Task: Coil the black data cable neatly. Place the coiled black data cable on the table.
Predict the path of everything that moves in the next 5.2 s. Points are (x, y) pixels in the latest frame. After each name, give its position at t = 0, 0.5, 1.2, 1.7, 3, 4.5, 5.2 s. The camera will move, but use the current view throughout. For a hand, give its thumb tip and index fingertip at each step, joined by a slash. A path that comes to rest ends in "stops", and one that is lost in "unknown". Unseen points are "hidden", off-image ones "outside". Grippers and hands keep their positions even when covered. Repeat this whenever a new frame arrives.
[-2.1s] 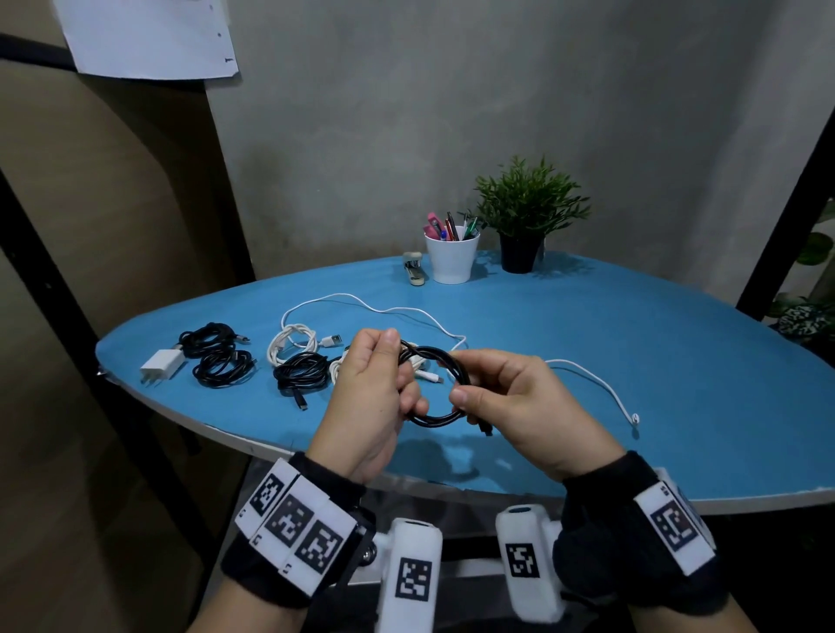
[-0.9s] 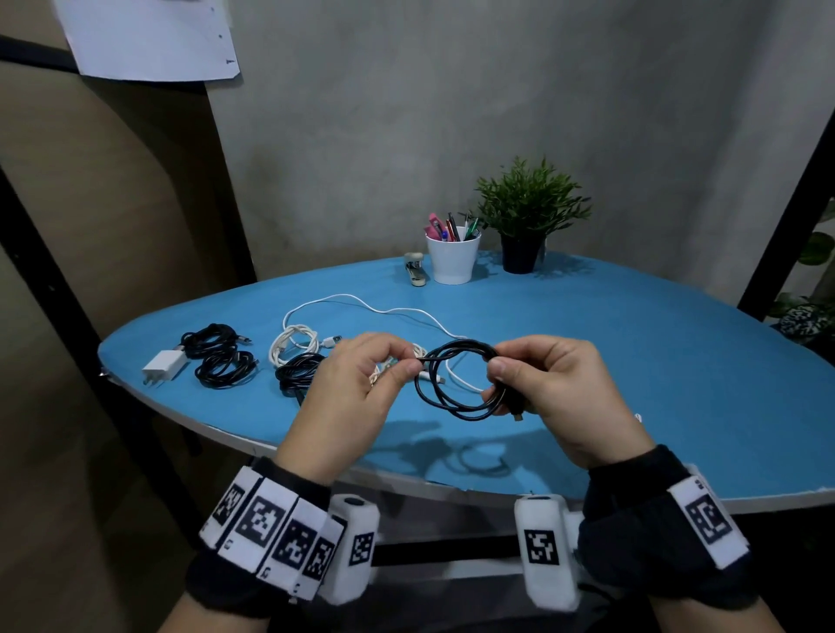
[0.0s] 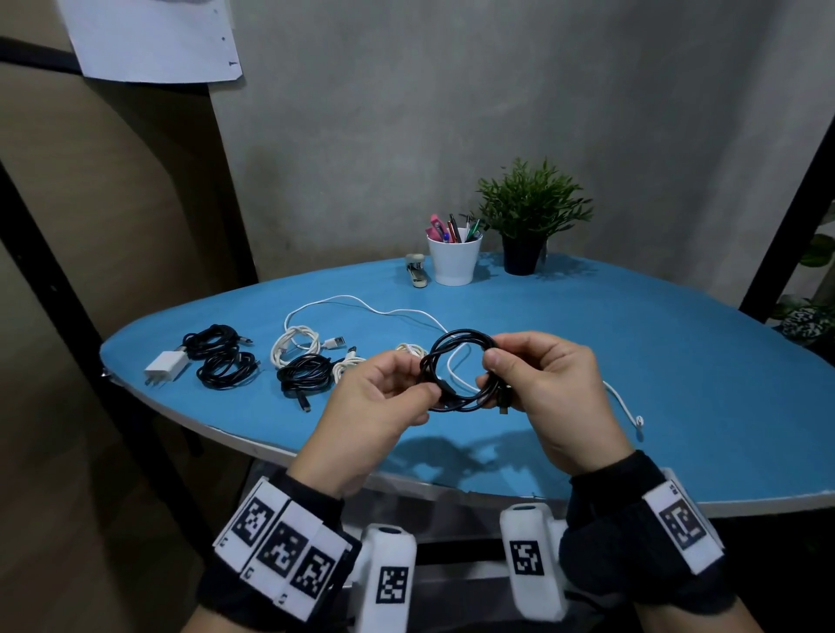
black data cable: (463, 371) (456, 371) (463, 370) (462, 367) (461, 362) (405, 385) (404, 403)
white data cable: (425, 313) (425, 313) (425, 313) (425, 313) (425, 313) (425, 313) (444, 334)
left hand: (436, 387)/(439, 377) (424, 386)/(423, 372) (443, 370)/(457, 369) (465, 387)/(461, 366) (441, 347)/(466, 370) (381, 359)/(382, 374) (398, 398)/(383, 401)
right hand: (486, 354)/(487, 350) (478, 358)/(479, 350) (481, 361)/(480, 357) (499, 376)/(469, 378) (484, 351)/(477, 329) (428, 376)/(427, 368) (484, 388)/(480, 377)

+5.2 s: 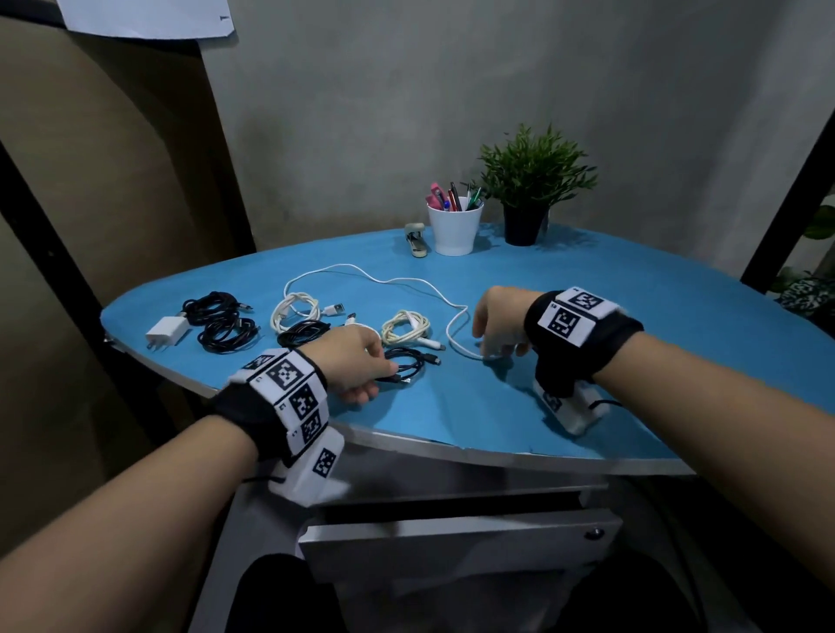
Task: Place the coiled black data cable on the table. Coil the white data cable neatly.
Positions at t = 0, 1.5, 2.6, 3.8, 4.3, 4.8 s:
black data cable: (403, 365) (408, 344) stops
white data cable: (444, 298) (434, 232) (460, 311) (467, 306) (440, 278) (505, 272)
left hand: (397, 361)/(382, 364) (380, 276)/(380, 241) (419, 331)/(410, 341) (430, 371)/(442, 382) (419, 260)/(425, 261) (417, 339)/(441, 338)
right hand: (482, 353)/(479, 342) (495, 250)/(480, 267) (508, 287)/(483, 241) (535, 233)/(520, 242) (453, 289)/(452, 321) (541, 225)/(520, 235)

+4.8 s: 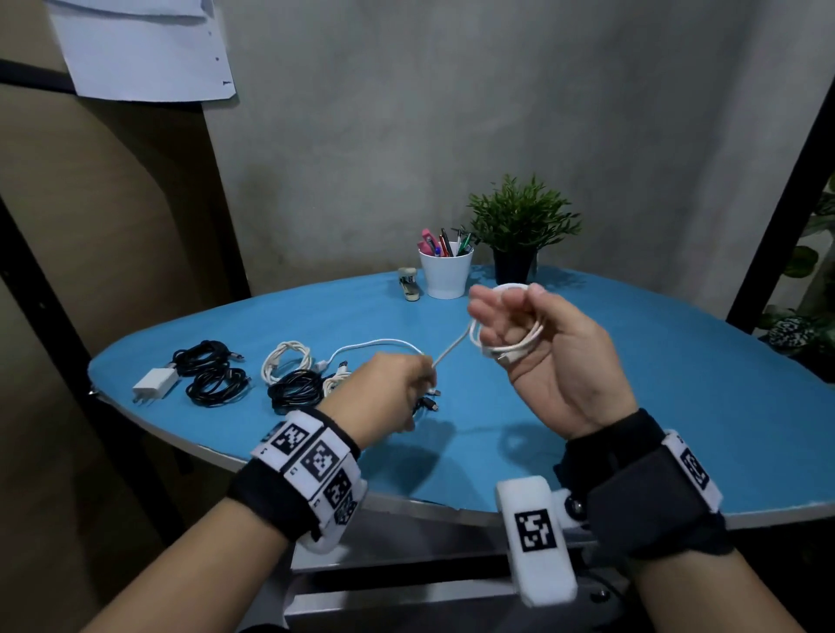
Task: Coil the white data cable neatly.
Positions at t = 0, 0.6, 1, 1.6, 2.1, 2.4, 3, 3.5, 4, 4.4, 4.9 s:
white data cable: (493, 332) (489, 326) (458, 347) (510, 301) (433, 371) (452, 382) (475, 351) (482, 369) (463, 382) stops
left hand: (409, 392)/(433, 390) (431, 336)/(433, 334) (410, 309)/(415, 304) (423, 410)/(422, 413) (422, 339)/(431, 347) (443, 350)/(442, 380) (428, 385)/(442, 403) (391, 354)/(403, 367) (399, 337)/(418, 344) (410, 341)/(435, 358) (465, 394)/(462, 399)
right hand: (526, 283)/(506, 295) (473, 336)/(465, 344) (474, 315)/(464, 364) (489, 300)/(470, 295) (442, 344)/(434, 386) (464, 339)/(445, 364) (505, 310)/(499, 328) (496, 321)/(490, 340) (467, 341)/(455, 358) (461, 349)/(450, 370) (469, 346)/(460, 361)

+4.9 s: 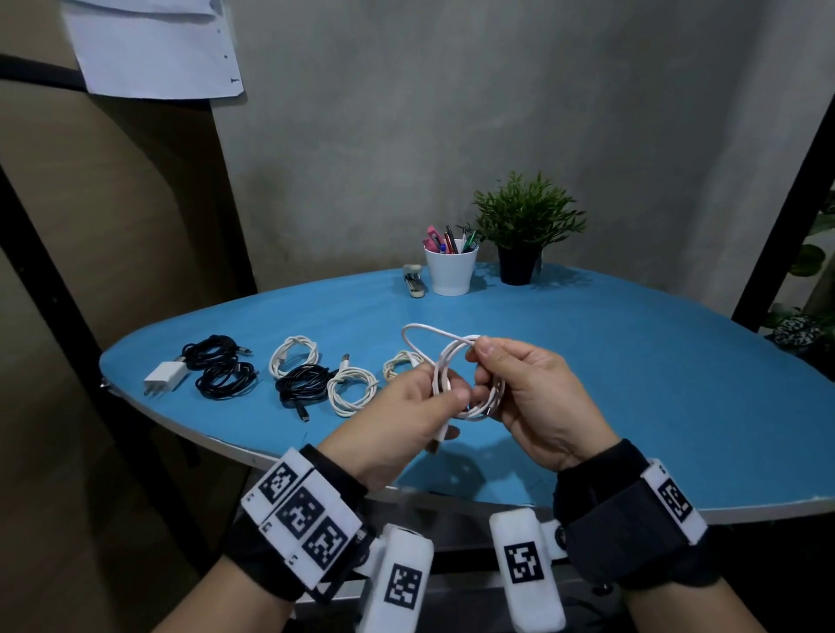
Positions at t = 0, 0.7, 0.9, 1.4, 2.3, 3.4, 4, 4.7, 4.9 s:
white data cable: (466, 376) (494, 350) (496, 355) (503, 345) (486, 350) (475, 358) (477, 340) (462, 333) (458, 333)
left hand: (472, 388)/(468, 391) (501, 424)/(498, 429) (497, 444)/(488, 452) (423, 370)/(414, 385) (473, 385)/(483, 373) (460, 408)/(450, 391) (421, 359)/(425, 363) (451, 361)/(441, 346) (439, 351)/(435, 345)
right hand: (476, 340)/(467, 355) (521, 311)/(512, 329) (514, 316)/(504, 333) (515, 307)/(497, 322) (500, 314)/(484, 322) (501, 336)/(493, 349) (507, 328)/(497, 344) (486, 333)/(476, 349) (480, 337)/(471, 352)

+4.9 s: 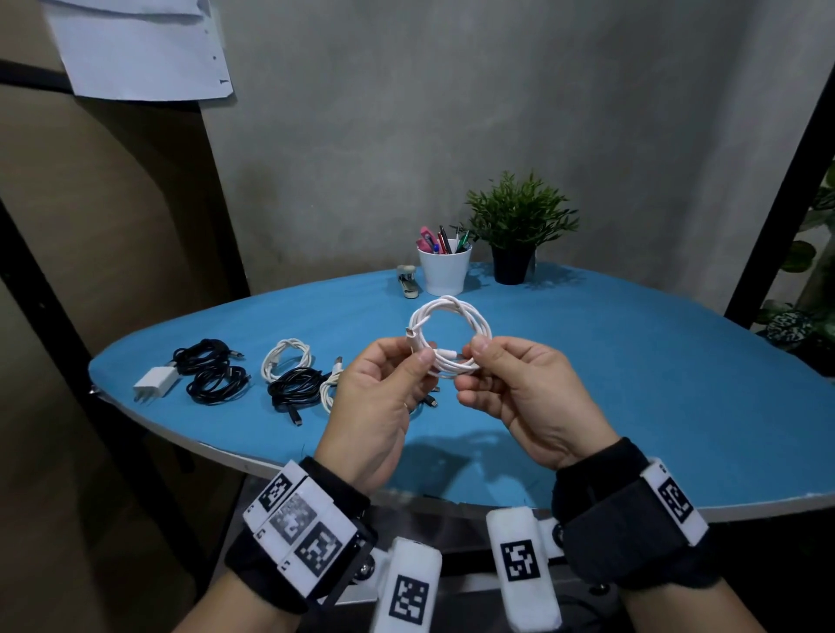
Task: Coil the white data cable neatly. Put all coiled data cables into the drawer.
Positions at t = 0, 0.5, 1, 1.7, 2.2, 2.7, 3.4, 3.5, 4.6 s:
white data cable: (449, 335) (446, 339) (434, 355) (428, 381) (432, 394) (412, 514) (398, 622) outside outside
gray drawer: (465, 603) (465, 603) (465, 603) (465, 603) (465, 603) outside outside outside outside
left hand: (430, 353)/(426, 347) (427, 351)/(427, 345) (444, 358)/(432, 360) (417, 397)/(400, 369) (393, 443)/(380, 449) (372, 599)/(360, 589) outside outside outside
right hand: (471, 338)/(462, 354) (463, 344)/(456, 355) (456, 350)/(458, 361) (455, 370)/(453, 367) (457, 386)/(454, 388) (447, 481)/(439, 482) (438, 580)/(422, 577) (434, 590)/(416, 594) (382, 605)/(379, 607)

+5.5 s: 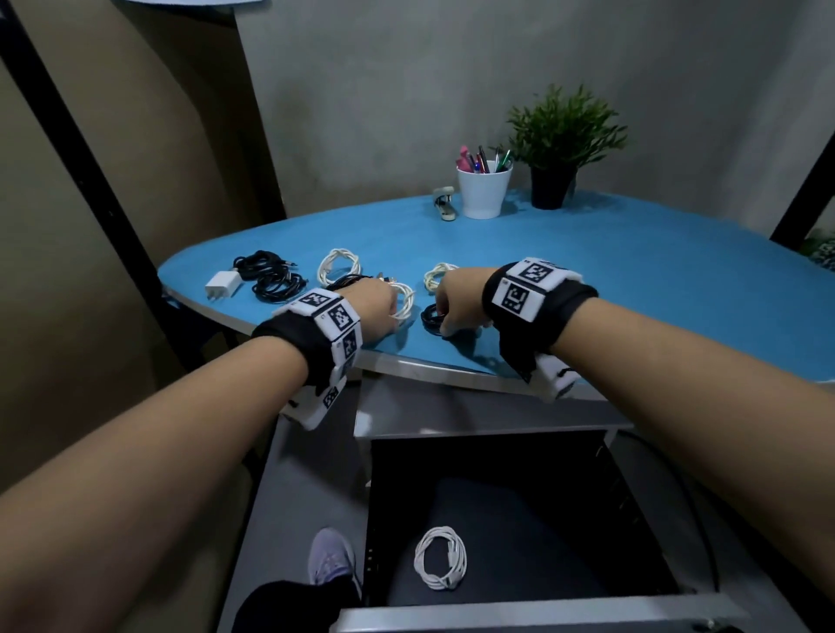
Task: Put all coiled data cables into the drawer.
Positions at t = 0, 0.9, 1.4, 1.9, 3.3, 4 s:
black data cable: (440, 320) (531, 531) (539, 556) stops
coiled white cable: (398, 301) (476, 514) (492, 571) (482, 562) stops
coiled off-white cable: (438, 277) (438, 277) (438, 277) (438, 277) (460, 290) (536, 490)
coiled black cable: (346, 281) (346, 281) (346, 281) (346, 281) (389, 306) (469, 501)
left hand: (395, 317)/(383, 323) (461, 534)/(448, 519) (473, 573)/(476, 565) (442, 490)/(433, 482) (388, 317)/(373, 307) (452, 496)/(453, 492)
right hand: (441, 326)/(456, 318) (537, 528)/(536, 521) (554, 521)/(550, 540) (523, 467)/(524, 478) (467, 296)/(478, 294) (559, 490)/(561, 494)

